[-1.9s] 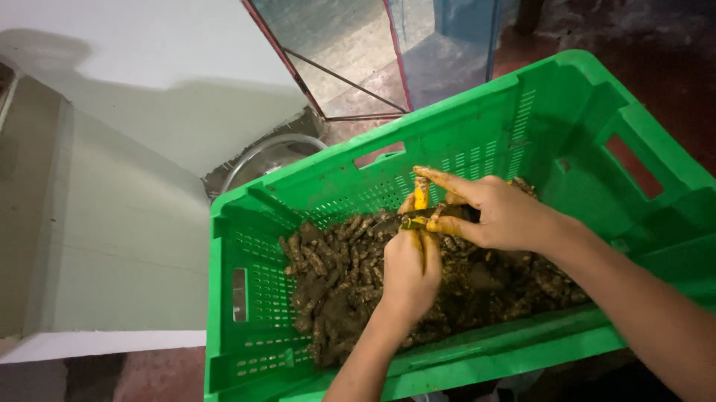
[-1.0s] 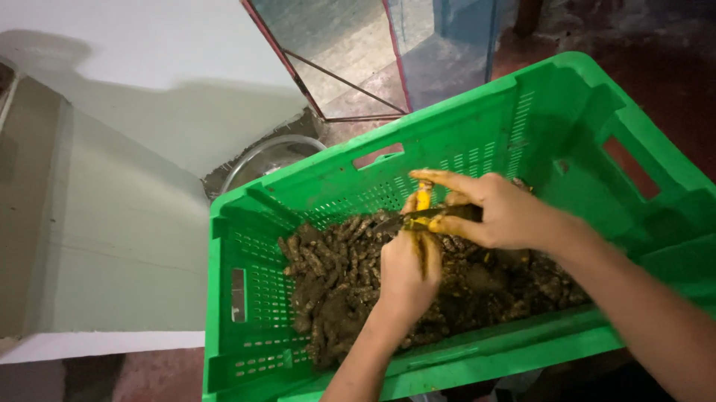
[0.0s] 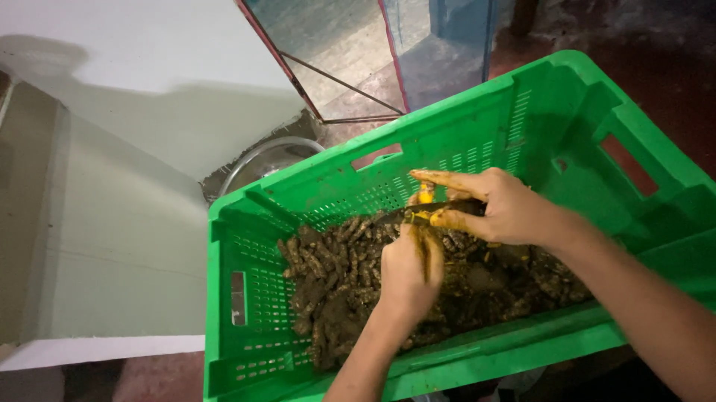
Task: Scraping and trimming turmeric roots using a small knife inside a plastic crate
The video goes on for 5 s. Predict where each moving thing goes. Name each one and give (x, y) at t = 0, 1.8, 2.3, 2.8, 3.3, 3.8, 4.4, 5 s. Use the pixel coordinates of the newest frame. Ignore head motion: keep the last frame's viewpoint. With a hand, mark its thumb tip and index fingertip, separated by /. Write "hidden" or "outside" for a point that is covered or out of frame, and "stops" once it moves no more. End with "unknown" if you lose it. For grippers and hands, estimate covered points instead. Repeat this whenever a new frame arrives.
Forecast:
small dark knife: (431, 211) hidden hidden hidden (395, 188) (399, 195) (417, 198) (410, 202)
partly peeled turmeric root: (425, 198) (412, 207) (413, 208) (412, 205) (400, 195) (411, 204) (421, 211) (418, 200)
left hand: (427, 234)/(427, 232) (413, 233)/(406, 203) (414, 234)/(409, 205) (412, 227)/(408, 201) (401, 210)/(409, 208) (412, 220)/(414, 214) (426, 216)/(428, 214) (415, 214)/(423, 201)

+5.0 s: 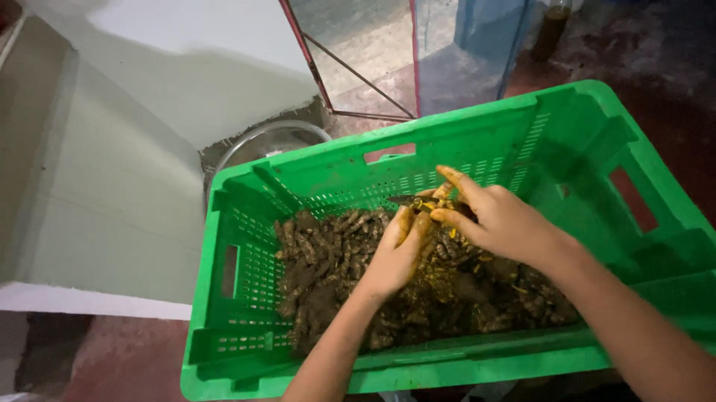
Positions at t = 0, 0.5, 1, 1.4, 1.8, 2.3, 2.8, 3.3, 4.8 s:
small dark knife: (425, 202) (447, 184) (440, 205) (451, 184) (433, 215) (428, 215) (429, 217) (451, 178) (432, 204)
partly peeled turmeric root: (434, 202) (440, 209) (439, 209) (447, 210) (436, 198) (439, 200) (435, 202) (451, 213) (441, 219)
left hand: (429, 215)/(438, 203) (433, 221)/(437, 198) (438, 221)/(415, 203) (443, 225)/(446, 197) (437, 216)/(443, 189) (436, 225)/(436, 202) (433, 233)/(426, 202) (443, 230)/(445, 213) (435, 225)/(453, 230)
right hand: (443, 213)/(438, 166) (456, 197)/(451, 179) (454, 216)/(446, 183) (463, 198)/(455, 185) (438, 219)/(434, 167) (448, 225)/(447, 174) (445, 225)/(439, 168) (466, 194)/(454, 176) (456, 216)/(445, 191)

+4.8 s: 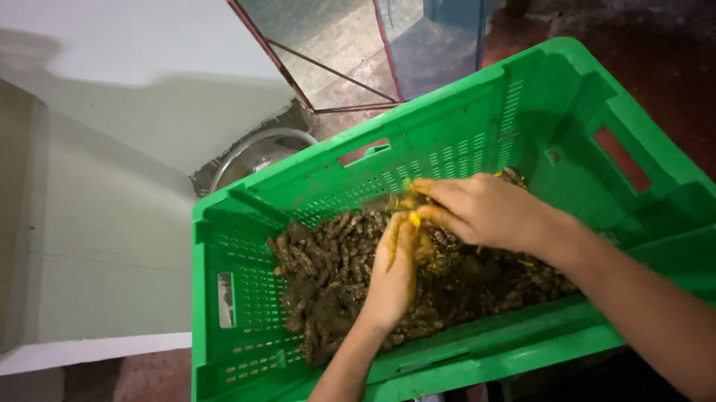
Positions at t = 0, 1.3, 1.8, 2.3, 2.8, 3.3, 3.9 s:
small dark knife: (401, 202) (414, 176) (404, 218) (409, 203) (403, 207) (407, 173) (403, 213)
partly peeled turmeric root: (414, 214) (420, 209) (409, 199) (415, 203) (408, 198) (414, 203) (402, 200)
left hand: (408, 222)/(428, 223) (409, 224)/(428, 219) (409, 229)/(402, 218) (406, 226)/(405, 225) (408, 228)/(402, 204) (413, 224)/(410, 216) (395, 227)/(382, 220)
right hand: (425, 211)/(412, 185) (438, 188)/(416, 180) (425, 223)/(404, 176) (432, 209)/(415, 187) (429, 216)/(406, 181) (431, 190)/(409, 193) (415, 223)/(396, 178)

